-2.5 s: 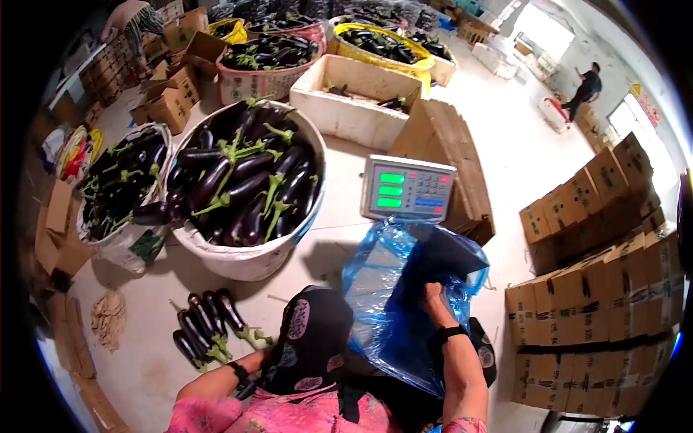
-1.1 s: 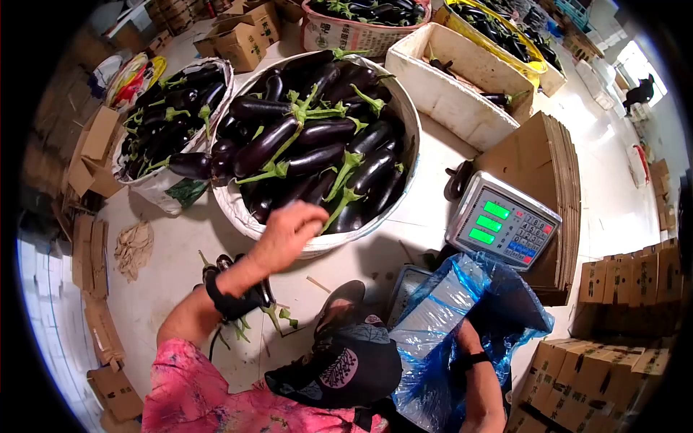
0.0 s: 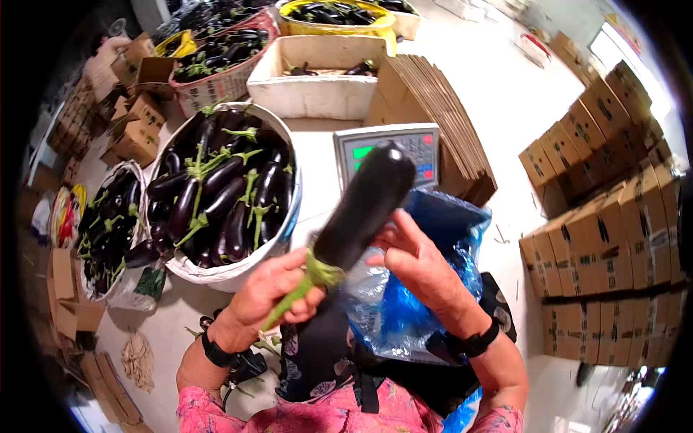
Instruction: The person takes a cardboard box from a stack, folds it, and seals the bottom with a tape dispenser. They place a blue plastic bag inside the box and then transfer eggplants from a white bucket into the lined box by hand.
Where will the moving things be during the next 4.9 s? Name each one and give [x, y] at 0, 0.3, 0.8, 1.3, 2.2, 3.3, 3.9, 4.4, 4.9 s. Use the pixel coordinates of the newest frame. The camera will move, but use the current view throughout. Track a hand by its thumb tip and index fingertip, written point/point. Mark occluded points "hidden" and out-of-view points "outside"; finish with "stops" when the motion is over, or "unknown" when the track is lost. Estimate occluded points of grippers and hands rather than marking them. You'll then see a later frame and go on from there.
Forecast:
purple eggplant: [363, 211] [449, 257] hidden hidden hidden hidden hidden hidden hidden
purple eggplant: [267, 189] [267, 189] [267, 189] [268, 181] [416, 263] hidden [411, 257] hidden hidden
purple eggplant: [235, 229] [235, 229] [235, 229] [235, 229] [235, 229] [240, 222] [300, 212] [439, 281] [434, 286]
left hand: [300, 270]/[327, 263] [316, 293]/[336, 273] [265, 244]/[265, 234] [262, 188]/[262, 191] [302, 260]/[311, 251] [242, 236]/[229, 220] [310, 257]/[315, 199] [435, 277]/[448, 277] [431, 300]/[419, 285]
right hand: [386, 244]/[373, 215] [464, 239]/[440, 245] [399, 255]/[401, 262] [399, 266]/[400, 269] [418, 256]/[422, 258] [401, 262]/[406, 263] [450, 253]/[458, 240] [461, 251]/[475, 236] [461, 251]/[474, 234]

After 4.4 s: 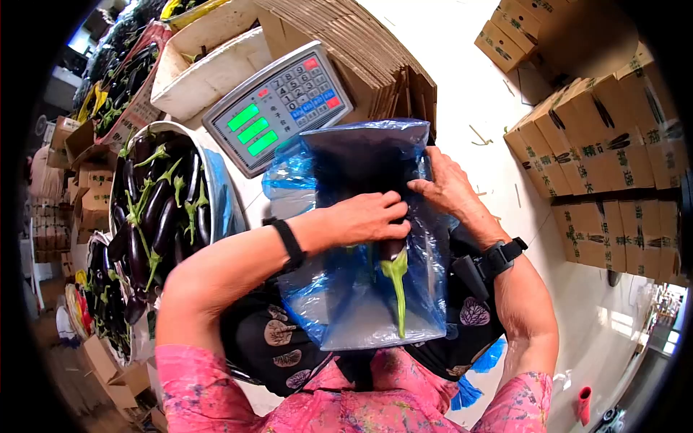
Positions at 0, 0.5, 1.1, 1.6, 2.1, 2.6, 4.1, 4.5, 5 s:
cardboard box lined with a blue plastic bag: [366, 233] [366, 233] [363, 233] [363, 234] [367, 238] [349, 239] stops
purple eggplant: [391, 233] [401, 231] [398, 220] [389, 212] hidden hidden hidden hidden hidden
purple eggplant: [137, 254] [137, 254] [137, 254] [137, 254] [137, 254] [130, 248] [356, 260] [376, 256] hidden
purple eggplant: [165, 227] [165, 227] [165, 227] [165, 227] [165, 227] [165, 227] [165, 227] [163, 243] [163, 241]
left hand: [386, 228]/[402, 223] [399, 250]/[384, 232] [403, 239]/[383, 221] [395, 227]/[392, 220] [257, 208]/[268, 185] [134, 254]/[129, 247] [212, 255]/[221, 243] [182, 255]/[169, 242] [145, 272]/[161, 259]
right hand: [412, 183]/[428, 156] [412, 183]/[426, 154] [415, 180]/[425, 156] [418, 178]/[420, 149] [421, 188]/[423, 149] [374, 215]/[375, 177] [341, 246]/[353, 229] [349, 258]/[363, 231] [357, 250]/[366, 235]

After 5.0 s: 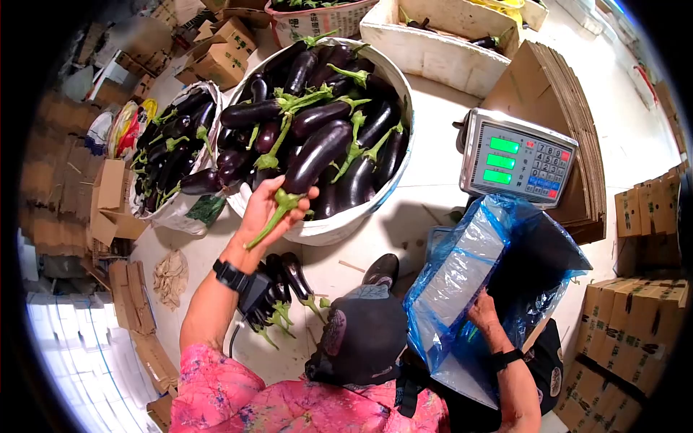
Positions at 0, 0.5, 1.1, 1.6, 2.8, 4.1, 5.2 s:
purple eggplant: [316, 158] [461, 273] [503, 338] [485, 326] [475, 319] hidden hidden
purple eggplant: [249, 114] [249, 114] [249, 114] [249, 114] [348, 213] [472, 298] hidden
left hand: [282, 175]/[310, 178] [419, 270]/[422, 273] [366, 208]/[375, 208] [313, 146]/[314, 135] [367, 138]/[396, 149] [501, 288]/[498, 274] [411, 144]/[409, 128]
right hand: [462, 300]/[473, 292] [497, 318]/[521, 271] [500, 319]/[504, 310] [473, 305]/[481, 304] [526, 301]/[532, 293] [539, 306]/[541, 300] [543, 304]/[540, 299]

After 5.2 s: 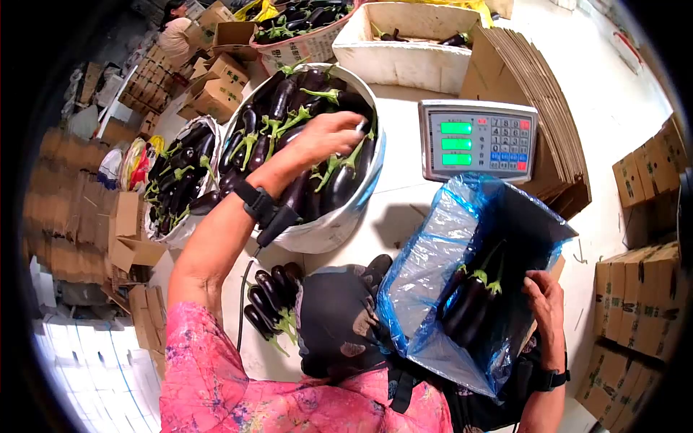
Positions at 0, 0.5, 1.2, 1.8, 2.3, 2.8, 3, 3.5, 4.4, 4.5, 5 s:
purple eggplant: hidden [305, 131] [312, 164] [486, 272] [481, 258] [480, 261] [477, 263] [476, 266] [478, 262] hidden hidden
purple eggplant: hidden [295, 190] [295, 190] [295, 190] [295, 190] [297, 181] [261, 177] [314, 178] [497, 280] [492, 281] hidden
left hand: [360, 142]/[362, 130] [294, 147]/[289, 133] [267, 170]/[296, 134] [392, 203]/[406, 189] [296, 213]/[299, 206] [295, 198]/[284, 180] [251, 177]/[272, 172] [313, 204]/[331, 163] [424, 233]/[445, 213] [388, 238]/[403, 219] [212, 219]/[196, 198]
right hand: [529, 280]/[528, 276] [530, 278]/[528, 276] [526, 286]/[522, 279] [487, 263]/[484, 255] [467, 257]/[488, 239] [468, 267]/[484, 252] [467, 263]/[482, 253] [472, 264]/[475, 259] [500, 262]/[502, 258] [495, 264]/[500, 259] [500, 268]/[510, 264]

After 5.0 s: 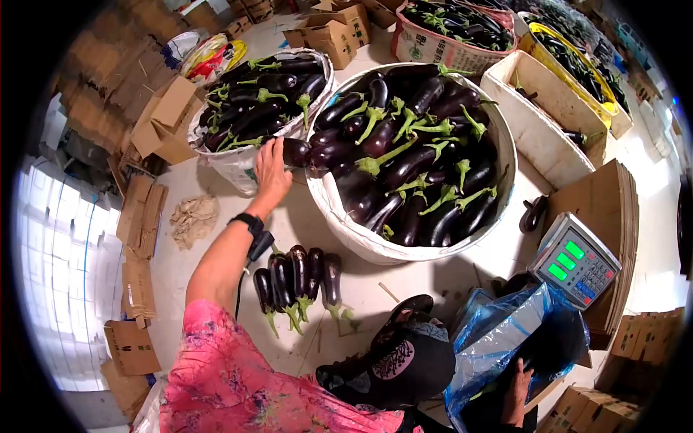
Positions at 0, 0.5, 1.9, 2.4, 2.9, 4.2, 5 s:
plump scarred purple eggplant: [290, 152] [282, 173] [332, 268] [421, 334] [434, 341] [264, 281] hidden
left hand: [285, 171]/[282, 139] [281, 188]/[280, 157] [334, 290]/[338, 244] [394, 374]/[414, 285] [408, 369]/[433, 308] [265, 289]/[265, 287] [409, 194]/[415, 187]
right hand: [520, 362]/[525, 360] [516, 365]/[523, 363] [515, 379]/[522, 366] [451, 339]/[452, 293] [486, 325]/[461, 292] [488, 359]/[486, 351] [521, 384]/[524, 376]

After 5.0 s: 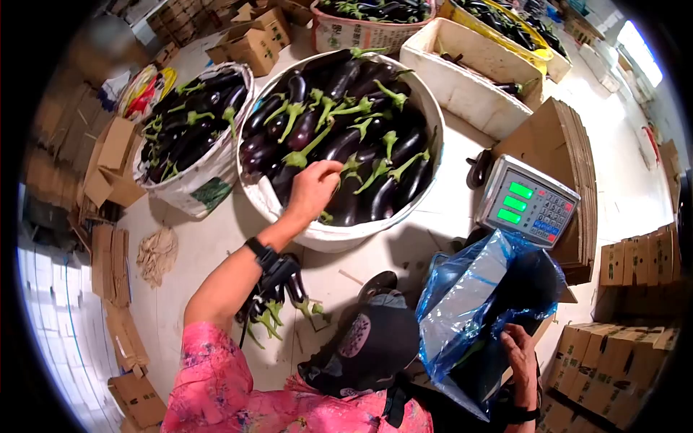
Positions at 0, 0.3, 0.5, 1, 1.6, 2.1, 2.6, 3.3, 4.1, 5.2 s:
purple eggplant: hidden hidden hidden hidden hidden hidden hidden [506, 331] [506, 331] [492, 325]
glossy dark eggplant: hidden hidden hidden [438, 143] [575, 347] [551, 365] [517, 322] [565, 303] [529, 334] [515, 330]
left hand: [334, 175]/[338, 168] [390, 111]/[398, 88] [384, 108]/[384, 101] [372, 153]/[383, 165] [531, 347]/[532, 340] [557, 362]/[554, 334] [530, 329]/[521, 314] [568, 324]/[562, 289] [522, 322]/[522, 318] [490, 315]/[493, 310]
right hand: [504, 335]/[506, 326] [501, 334]/[500, 326] [498, 332]/[497, 325] [497, 335]/[494, 325] [597, 347]/[590, 329] [568, 362]/[563, 347] [509, 335]/[510, 311] [545, 361]/[548, 353] [540, 318]/[525, 316] [520, 322]/[523, 321]

